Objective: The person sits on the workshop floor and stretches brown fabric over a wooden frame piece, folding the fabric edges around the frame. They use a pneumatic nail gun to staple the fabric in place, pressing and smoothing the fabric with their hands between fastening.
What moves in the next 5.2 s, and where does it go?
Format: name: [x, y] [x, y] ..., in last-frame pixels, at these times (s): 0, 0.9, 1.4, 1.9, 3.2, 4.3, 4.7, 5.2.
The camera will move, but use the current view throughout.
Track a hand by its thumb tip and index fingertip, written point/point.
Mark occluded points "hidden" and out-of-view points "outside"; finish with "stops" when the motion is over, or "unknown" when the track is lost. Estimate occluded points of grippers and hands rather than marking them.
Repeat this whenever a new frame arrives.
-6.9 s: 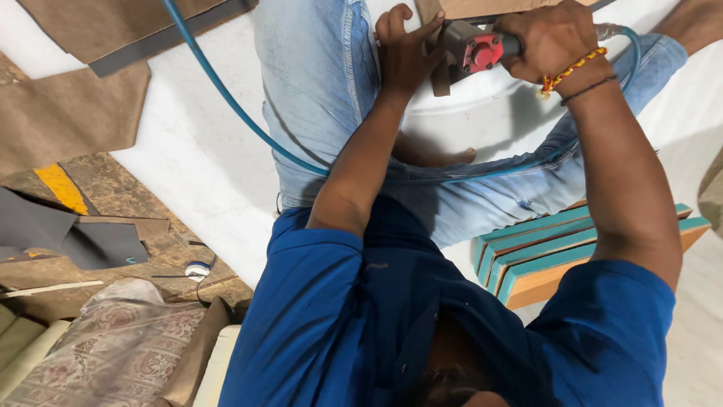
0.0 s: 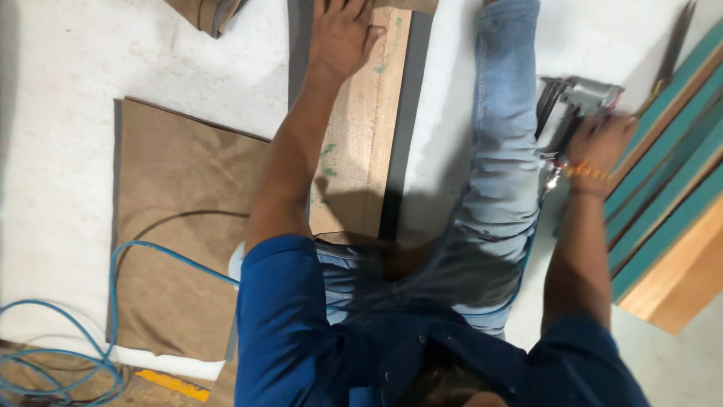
grey and red pneumatic staple gun: [576, 111] [528, 23] [418, 40] [567, 30] [561, 145] [561, 145] [561, 124] [609, 117]
wooden frame piece with brown fabric cover: [359, 124] hidden hidden hidden [336, 110] [345, 134] [342, 148] [340, 149]
blue air hose: [141, 244] [144, 334] [170, 333] [149, 400] [186, 234] [186, 234] [186, 234] [205, 219]
right hand: [589, 114]/[601, 107] outside outside/[417, 10] [569, 22]/[584, 3] [375, 104]/[394, 117] [379, 110]/[388, 111] [568, 115]/[574, 127] [605, 122]/[642, 113]

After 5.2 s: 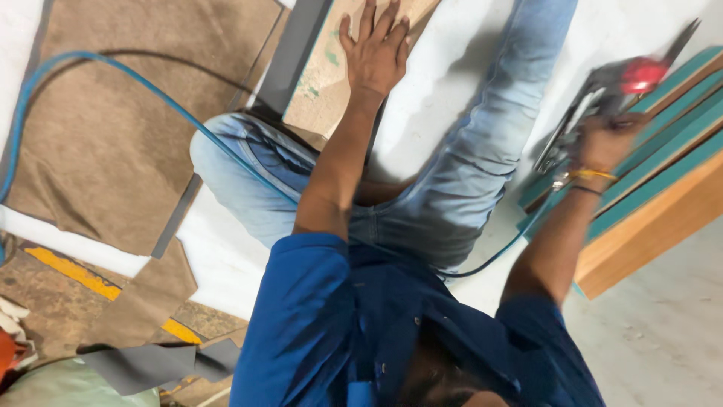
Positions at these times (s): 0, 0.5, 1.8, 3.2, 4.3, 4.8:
grey and red pneumatic staple gun: [601, 104] [507, 20] [451, 47] [447, 49] [455, 30] [465, 15]
wooden frame piece with brown fabric cover: [345, 57] [336, 70] hidden [329, 81] [335, 80] [334, 73]
blue air hose: [158, 90] [183, 196] [191, 193] [193, 187] [194, 149] [171, 150]
right hand: [592, 112]/[624, 111] [518, 26]/[525, 16] [460, 69]/[463, 53] [459, 75]/[462, 58] [488, 38]/[477, 16] [504, 30]/[497, 5]

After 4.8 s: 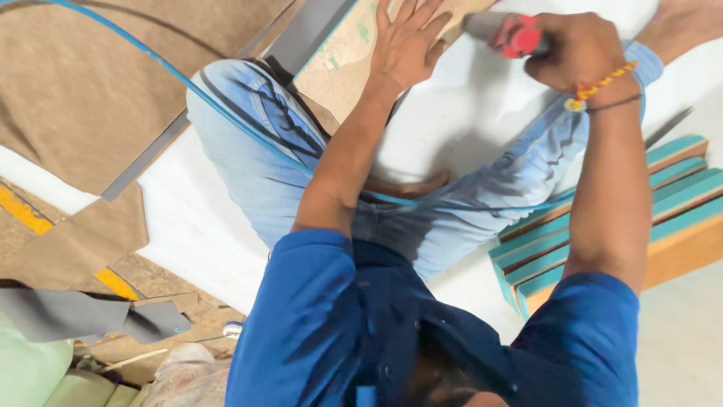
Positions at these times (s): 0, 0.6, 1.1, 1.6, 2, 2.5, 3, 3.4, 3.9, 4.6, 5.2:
grey and red pneumatic staple gun: [508, 35] [586, 40] [534, 62] [527, 68] [540, 72] [540, 72] [540, 72] [540, 72] [532, 67] outside outside
wooden frame piece with brown fabric cover: [356, 51] [406, 19] outside outside outside outside outside outside [425, 6] [423, 17] [418, 25]
blue air hose: [215, 107] [145, 386] [147, 300] [190, 186] [89, 143] [89, 143] [89, 143] [89, 143] [89, 143] [102, 128] [101, 156]
left hand: [443, 43]/[447, 13] outside [405, 41]/[399, 2] outside outside outside outside outside [409, 1]/outside [423, 9]/outside [427, 6]/outside
right hand: [536, 61]/[537, 35] [587, 38]/[592, 37] [533, 64]/[532, 63] [506, 75]/[525, 77] outside/[446, 3] [408, 11]/outside [356, 47]/outside [395, 36]/outside [510, 69]/[542, 87] [487, 34]/outside [458, 24]/[475, 10]

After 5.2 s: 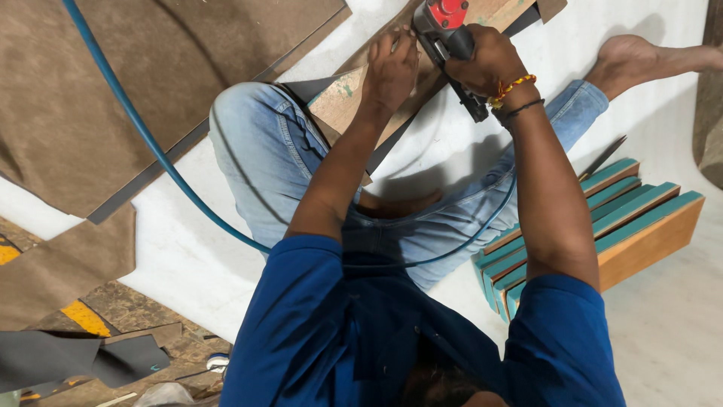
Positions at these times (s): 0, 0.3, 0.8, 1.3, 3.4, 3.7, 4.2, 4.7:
grey and red pneumatic staple gun: [447, 40] [449, 40] [516, 111] [524, 118] hidden hidden hidden hidden
wooden frame piece with brown fabric cover: [412, 62] [415, 64] [421, 42] [406, 5] outside outside outside outside
blue air hose: [169, 170] [167, 174] [140, 278] [233, 176] [320, 360] [283, 330] [240, 167] [411, 207]
left hand: [421, 47]/[415, 23] [422, 49]/[417, 25] [413, 106]/[417, 52] [382, 85]/[390, 24] [299, 237]/[217, 222] [279, 246]/[236, 233] [197, 266]/[166, 256] [296, 211]/[292, 190]
right hand: [450, 64]/[463, 53] [458, 60]/[471, 46] [532, 97]/[520, 99] [492, 105]/[513, 101] [574, 110]/[556, 118] [520, 124]/[508, 131] [310, 98]/[318, 104] [400, 116]/[407, 114]

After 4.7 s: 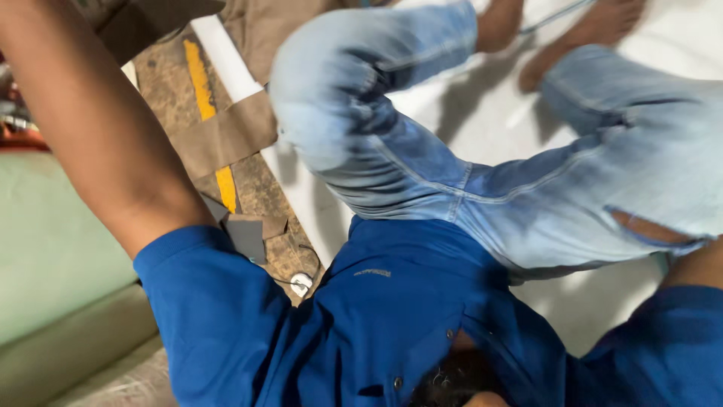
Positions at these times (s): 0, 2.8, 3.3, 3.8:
wooden frame piece with brown fabric cover: [147, 17] outside stops
blue air hose: [554, 17] hidden hidden [240, 52]
right hand: [534, 53]/[541, 57] outside [338, 2]/outside outside

